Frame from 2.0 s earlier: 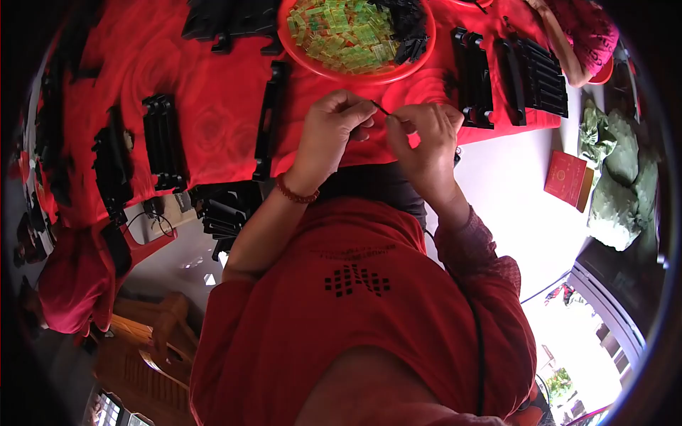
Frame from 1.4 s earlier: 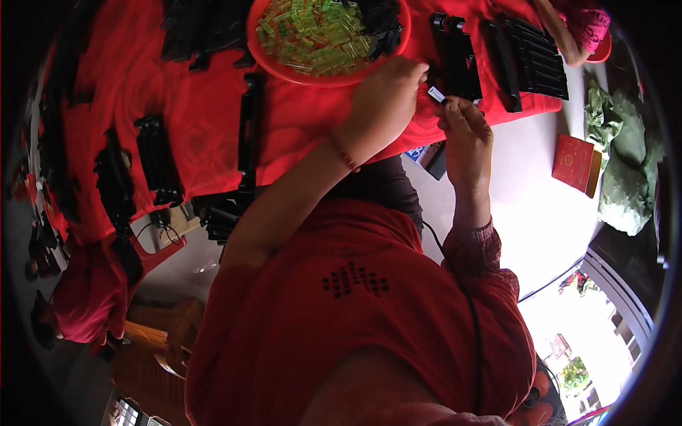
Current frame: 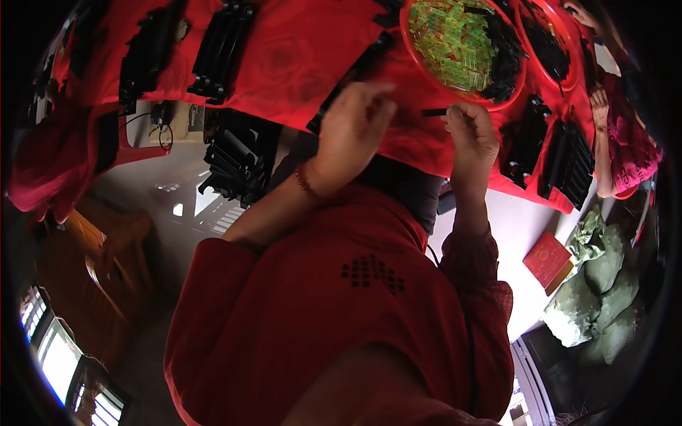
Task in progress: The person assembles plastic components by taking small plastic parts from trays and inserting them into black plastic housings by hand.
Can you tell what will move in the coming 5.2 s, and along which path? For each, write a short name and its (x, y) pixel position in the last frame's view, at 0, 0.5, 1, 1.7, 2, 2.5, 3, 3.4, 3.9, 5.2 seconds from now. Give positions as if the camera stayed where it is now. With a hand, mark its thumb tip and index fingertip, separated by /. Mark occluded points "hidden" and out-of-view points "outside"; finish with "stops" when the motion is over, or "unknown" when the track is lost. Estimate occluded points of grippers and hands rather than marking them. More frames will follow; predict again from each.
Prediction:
long black plastic housing: (350, 79) (350, 78) (393, 107) (398, 105) (397, 107) (397, 109) (397, 110) (396, 111) (384, 120) (380, 120)
small black plastic strip: (434, 113) (426, 112) (450, 106) (405, 102) (396, 103) (394, 109) (397, 110) (394, 110) (383, 117) hidden
left hand: (393, 110)/(388, 90) (359, 90)/(341, 73) (399, 118)/(403, 104) (382, 102)/(406, 94) (383, 101)/(407, 100) (383, 99)/(403, 104) (384, 100)/(408, 105) (385, 99)/(404, 108) (368, 112)/(385, 113) (376, 127)/(374, 135)
right hand: (452, 111)/(450, 109) (442, 111)/(443, 109) (464, 105)/(468, 100) (419, 99)/(421, 93) (402, 96)/(404, 95) (403, 95)/(411, 96) (403, 97)/(410, 100) (403, 95)/(410, 98) (390, 102)/(398, 104) (396, 117)/(398, 109)

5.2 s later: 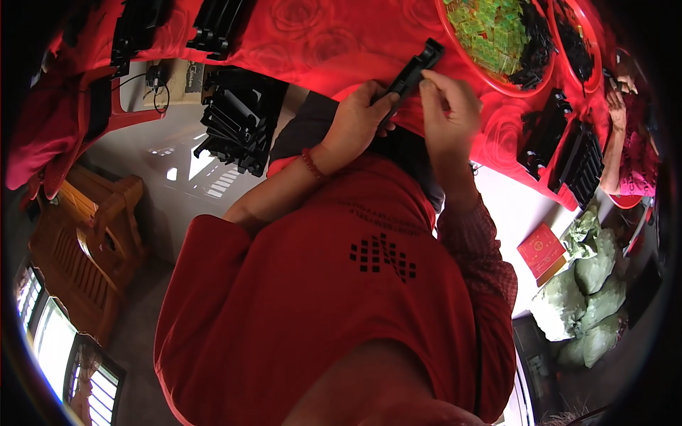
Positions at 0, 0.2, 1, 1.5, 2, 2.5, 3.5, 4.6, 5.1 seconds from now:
long black plastic housing: (401, 88) (402, 88) (414, 91) (413, 99) (414, 95) (421, 93) (420, 38) (438, 73) (445, 88)
left hand: (395, 95)/(391, 103) (394, 96)/(391, 105) (404, 100)/(400, 100) (406, 104)/(402, 107) (411, 93)/(405, 103) (403, 100)/(416, 95) (414, 33)/(424, 40) (430, 79)/(432, 67) (439, 90)/(441, 84)
right hand: (420, 86)/(423, 79) (452, 80)/(459, 68) (415, 101)/(431, 88) (410, 113)/(433, 100) (412, 103)/(432, 92) (457, 86)/(466, 74) (448, 99)/(464, 87) (501, 66)/(490, 40) (509, 88)/(509, 61)

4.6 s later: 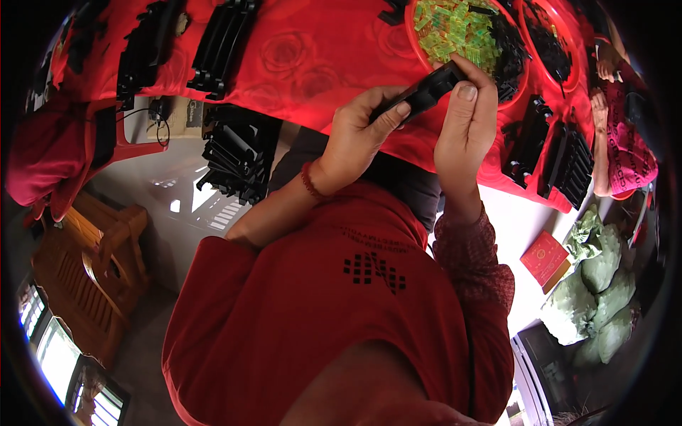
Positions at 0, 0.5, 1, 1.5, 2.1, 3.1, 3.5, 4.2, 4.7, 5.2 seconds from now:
long black plastic housing: (411, 100) (419, 113) (419, 117) (416, 115) (413, 116) (386, 111) (358, 92) (406, 108) (410, 112) (402, 125)
left hand: (405, 107)/(407, 95) (415, 116)/(417, 110) (409, 121)/(413, 106) (411, 122)/(407, 110) (394, 96)/(407, 111) (397, 156)/(386, 120) (371, 83)/(373, 91) (391, 116)/(395, 108) (402, 114)/(404, 114) (401, 122)/(398, 112)
right hand: (466, 85)/(456, 61) (476, 105)/(475, 78) (479, 110)/(473, 86) (458, 112)/(466, 89) (458, 93)/(457, 78) (442, 90)/(431, 71) (392, 118)/(410, 88) (432, 116)/(432, 70) (445, 90)/(446, 65) (428, 118)/(431, 92)

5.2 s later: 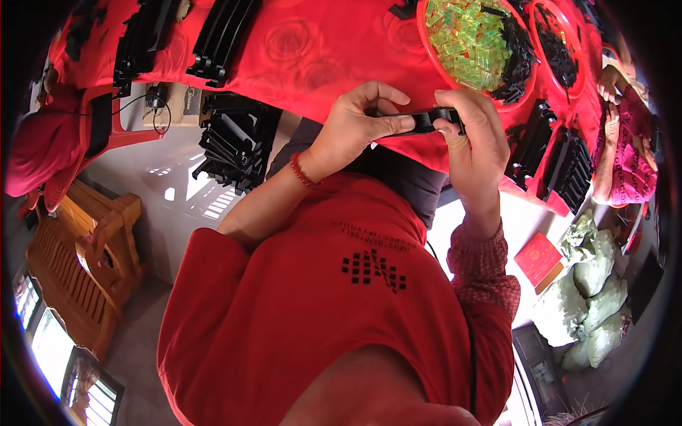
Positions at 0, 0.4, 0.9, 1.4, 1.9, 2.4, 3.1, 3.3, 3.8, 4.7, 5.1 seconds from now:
long black plastic housing: (409, 121) (409, 114) (410, 106) (402, 113) (398, 125) (414, 96) (395, 97) stops
small translucent green plastic piece: hidden hidden hidden hidden hidden hidden hidden (449, 30) (409, 97) (408, 97) (426, 91)
left hand: (408, 118)/(404, 107) (403, 119)/(405, 109) (391, 117)/(403, 103) (390, 114)/(390, 108) (397, 122)/(387, 111) (398, 102)/(393, 96) (385, 94)/(382, 83) (387, 95)/(381, 85) (388, 95)/(379, 87) stops
right hand: (437, 116)/(443, 90) (442, 98)/(447, 68) (446, 88)/(450, 59) (427, 104)/(436, 77) (421, 129)/(431, 103) (446, 85)/(454, 59) (432, 32)/(452, 31) (447, 34)/(452, 38) (415, 100)/(420, 92) (420, 102)/(411, 96) (430, 98)/(431, 92)

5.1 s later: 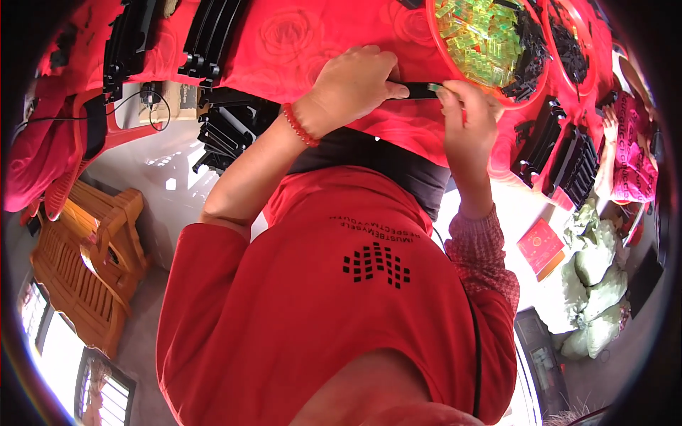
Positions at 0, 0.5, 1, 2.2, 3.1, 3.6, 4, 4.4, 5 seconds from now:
long black plastic housing: (403, 91) (403, 90) (380, 98) (380, 88) (381, 89) (384, 88) (383, 85) (379, 84) (389, 90)
small translucent green plastic piece: (435, 87) (480, 108) (485, 105) (418, 95) (416, 94) (413, 93) (446, 85) (442, 83) hidden
left hand: (398, 87)/(384, 77) (386, 102)/(402, 100) (368, 92)/(382, 86) (363, 100)/(373, 75) (366, 102)/(380, 93) (365, 100)/(378, 93) (355, 96)/(370, 61) (352, 97)/(367, 62) (351, 103)/(356, 78)
right hand: (439, 95)/(440, 88) (486, 113)/(483, 105) (498, 110)/(497, 104) (423, 97)/(426, 93) (425, 96)/(426, 96) (424, 97)/(421, 96) (451, 90)/(458, 85) (447, 89)/(454, 84) (485, 55)/(488, 45)

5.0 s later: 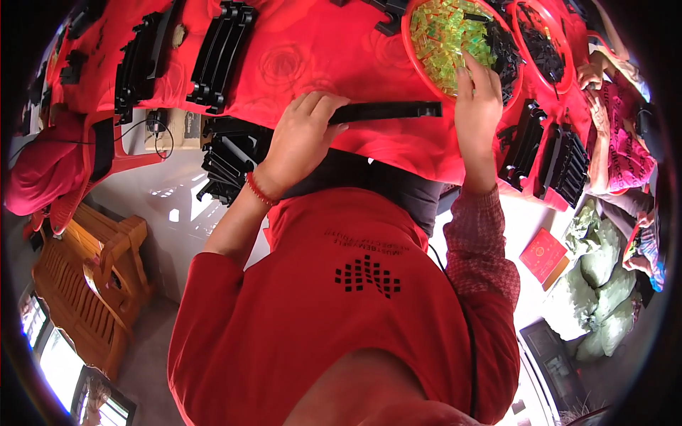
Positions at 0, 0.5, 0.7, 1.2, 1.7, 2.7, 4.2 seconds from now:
long black plastic housing: (375, 111) (412, 114) (410, 128) (389, 110) (391, 111) (364, 90) (389, 111)
left hand: (342, 126)/(345, 102) (381, 126)/(389, 117) (383, 122)/(406, 140) (381, 113)/(399, 120) (381, 117)/(393, 124) (362, 104)/(380, 90) (369, 120)/(373, 96)
right hand: (460, 69)/(462, 58) (486, 79)/(467, 73) (476, 77)/(455, 67) (398, 136)/(410, 91) (391, 131)/(402, 97) (383, 143)/(404, 105) (461, 70)/(466, 69)

